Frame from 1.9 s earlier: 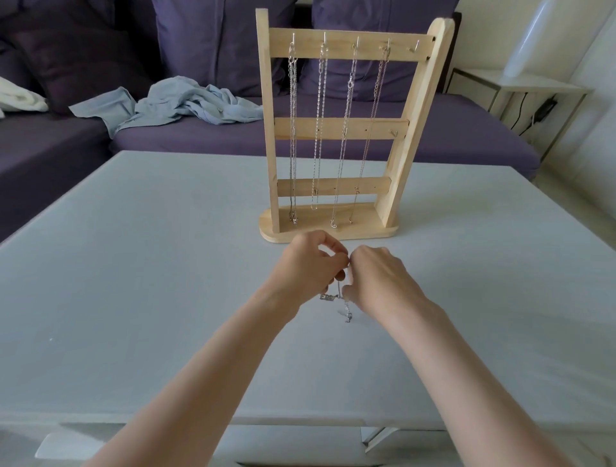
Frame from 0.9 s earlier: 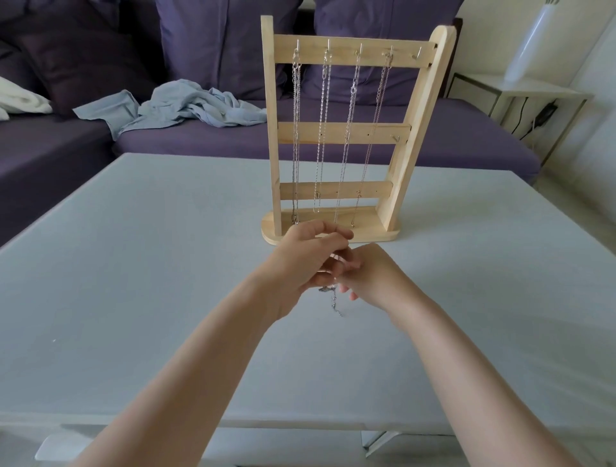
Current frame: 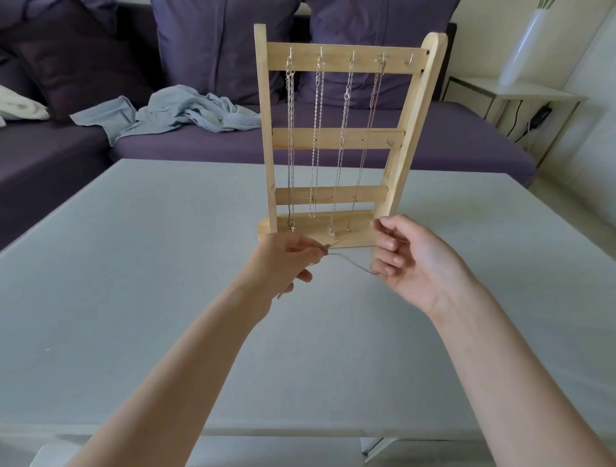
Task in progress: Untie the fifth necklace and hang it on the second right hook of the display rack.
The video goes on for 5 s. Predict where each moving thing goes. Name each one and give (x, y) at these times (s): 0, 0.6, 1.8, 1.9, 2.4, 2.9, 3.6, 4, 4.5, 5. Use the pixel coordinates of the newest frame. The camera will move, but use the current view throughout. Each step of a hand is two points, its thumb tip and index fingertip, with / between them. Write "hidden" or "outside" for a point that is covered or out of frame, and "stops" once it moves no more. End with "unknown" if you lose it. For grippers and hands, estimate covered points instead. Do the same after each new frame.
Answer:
silver pendant necklace: (330, 253) (329, 256) (333, 277) (337, 276) (341, 279) (341, 276) (331, 272) (328, 285) (336, 280) (330, 275)
left hand: (318, 251)/(328, 254) (331, 241)/(335, 250) (337, 249)/(342, 252) (338, 247)/(343, 250) (349, 258)/(345, 255) (344, 252)/(344, 255) (333, 249)/(327, 228) (335, 251)/(335, 236) (341, 260)/(346, 250) (338, 249)/(331, 237)
right hand: (377, 220)/(373, 228) (337, 241)/(330, 244) (340, 251)/(336, 258) (339, 250)/(337, 256) (339, 250)/(344, 259) (338, 247)/(338, 259) (336, 251)/(337, 236) (339, 257)/(340, 240) (341, 257)/(349, 238) (333, 247)/(337, 227)

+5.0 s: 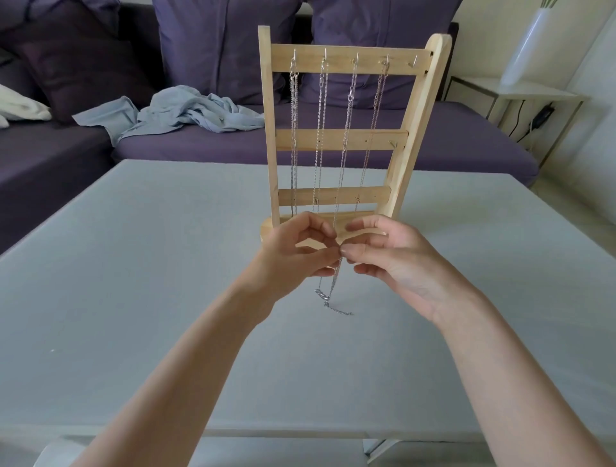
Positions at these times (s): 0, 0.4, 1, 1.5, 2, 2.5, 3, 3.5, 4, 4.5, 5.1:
silver pendant necklace: (334, 276) (342, 284) (339, 280) (337, 275) (332, 284) (328, 285) (329, 286) (330, 291) (331, 285) (336, 277) (326, 282)
left hand: (341, 251)/(335, 239) (343, 264)/(347, 253) (332, 254)/(343, 252) (341, 251)/(338, 254) (328, 263)/(335, 257) (327, 267)/(334, 261) (330, 254)/(335, 263) (334, 269)/(338, 268) (332, 261)/(327, 249) (332, 247)/(327, 239) (326, 245)/(323, 238)
right hand: (337, 249)/(341, 229) (344, 265)/(346, 246) (348, 246)/(353, 232) (340, 250)/(342, 231) (334, 264)/(335, 243) (332, 260)/(332, 240) (327, 261)/(329, 239) (338, 269)/(335, 245) (331, 265)/(328, 235) (333, 254)/(336, 222) (324, 255)/(324, 224)

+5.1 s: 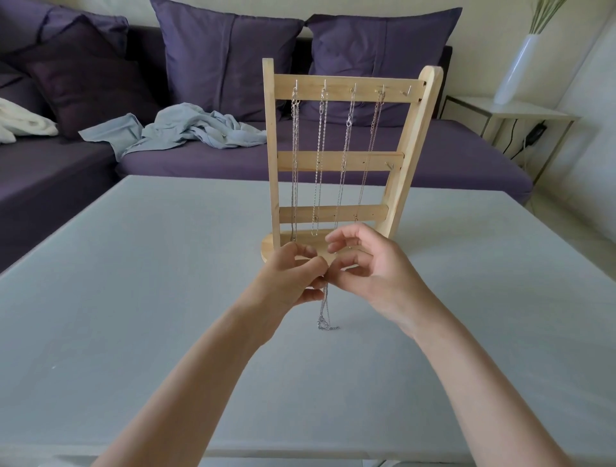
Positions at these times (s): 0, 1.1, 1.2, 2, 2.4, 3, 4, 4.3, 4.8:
silver pendant necklace: (325, 299) (335, 296) (334, 298) (331, 296) (330, 299) (329, 293) (334, 300) (337, 301) (336, 308)
left hand: (326, 263)/(323, 256) (338, 263)/(332, 269) (341, 265)/(338, 270) (335, 268)/(330, 265) (334, 268)/(326, 258) (332, 265)/(326, 254) (334, 270)/(328, 259) (343, 270)/(335, 261) (336, 288)/(339, 270)
right hand: (324, 273)/(324, 244) (334, 274)/(334, 242) (331, 274)/(332, 241) (328, 273)/(334, 232) (328, 273)/(329, 238) (332, 266)/(335, 238) (333, 278)/(332, 243) (341, 278)/(338, 241) (339, 287)/(329, 246)

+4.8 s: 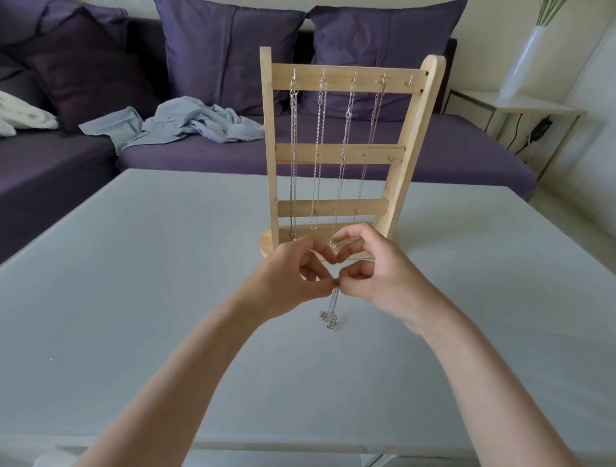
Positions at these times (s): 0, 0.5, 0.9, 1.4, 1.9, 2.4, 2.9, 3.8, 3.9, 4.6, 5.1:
left hand: (334, 282)/(336, 264) (328, 274)/(331, 262) (334, 287)/(334, 279) (332, 282)/(333, 275) (324, 273)/(327, 265) (337, 273)/(336, 259) (330, 275)/(332, 261) (330, 269)/(329, 263) (326, 259)/(324, 254) (332, 268)/(338, 261) (329, 270)/(329, 274)
right hand: (337, 281)/(327, 239) (327, 279)/(329, 233) (332, 292)/(322, 249) (332, 285)/(327, 247) (328, 277)/(327, 241) (334, 282)/(330, 249) (334, 283)/(325, 249) (341, 268)/(340, 238) (338, 262)/(341, 238) (334, 270)/(331, 253) (330, 269)/(329, 249)

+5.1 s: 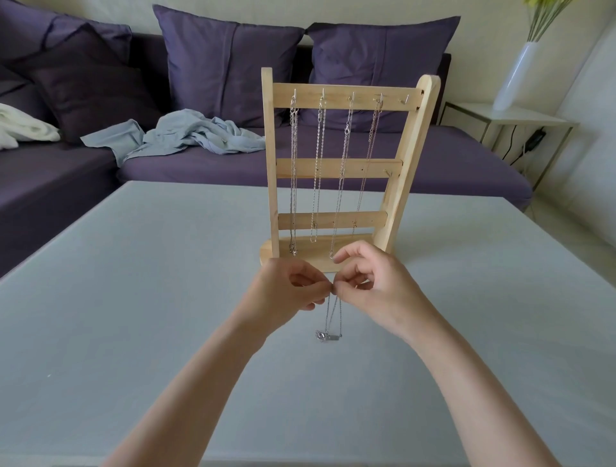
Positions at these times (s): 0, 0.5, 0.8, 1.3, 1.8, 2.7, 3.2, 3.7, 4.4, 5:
silver pendant necklace: (334, 311) (329, 312) (331, 310) (324, 307) (330, 308) (331, 314) (330, 324) (332, 314) (340, 317) (338, 313)
left hand: (329, 284)/(329, 288) (328, 282)/(323, 288) (331, 290)/(323, 279) (325, 279)/(312, 266) (330, 281)/(321, 265) (334, 292)/(327, 275) (334, 299)/(328, 282) (335, 289)/(334, 278) (338, 289)/(326, 264) (337, 283)/(333, 286)
right hand: (330, 283)/(329, 263) (329, 290)/(326, 264) (331, 292)/(323, 263) (326, 286)/(323, 262) (331, 284)/(330, 257) (328, 291)/(334, 260) (322, 298)/(328, 268) (330, 281)/(334, 256) (338, 290)/(340, 268) (334, 282)/(342, 255)

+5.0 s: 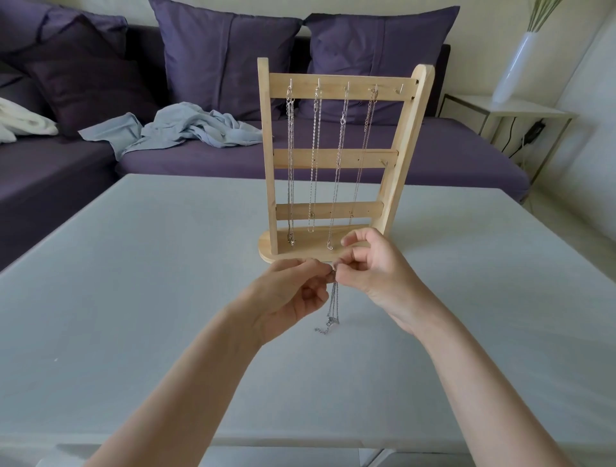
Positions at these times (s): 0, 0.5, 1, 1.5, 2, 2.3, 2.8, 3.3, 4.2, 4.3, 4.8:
silver pendant necklace: (334, 299) (325, 290) (315, 287) (330, 298) (330, 302) (333, 299) (338, 297) (327, 293) (341, 290) stops
left hand: (333, 270)/(329, 272) (324, 257)/(313, 251) (315, 245)/(303, 237) (327, 259)/(317, 246) (329, 272)/(321, 244) (328, 273)/(316, 247) (336, 276)/(329, 250) (327, 272)/(320, 248) (336, 283)/(333, 261) (338, 286)/(335, 265) (339, 277)/(330, 257)
right hand: (330, 269)/(338, 243) (323, 262)/(334, 235) (332, 257)/(341, 231) (332, 272)/(334, 251) (329, 277)/(334, 252) (332, 277)/(329, 249) (340, 269)/(346, 249) (333, 271)/(324, 277) (348, 256)/(358, 275) (349, 247)/(357, 265) (332, 267)/(335, 278)

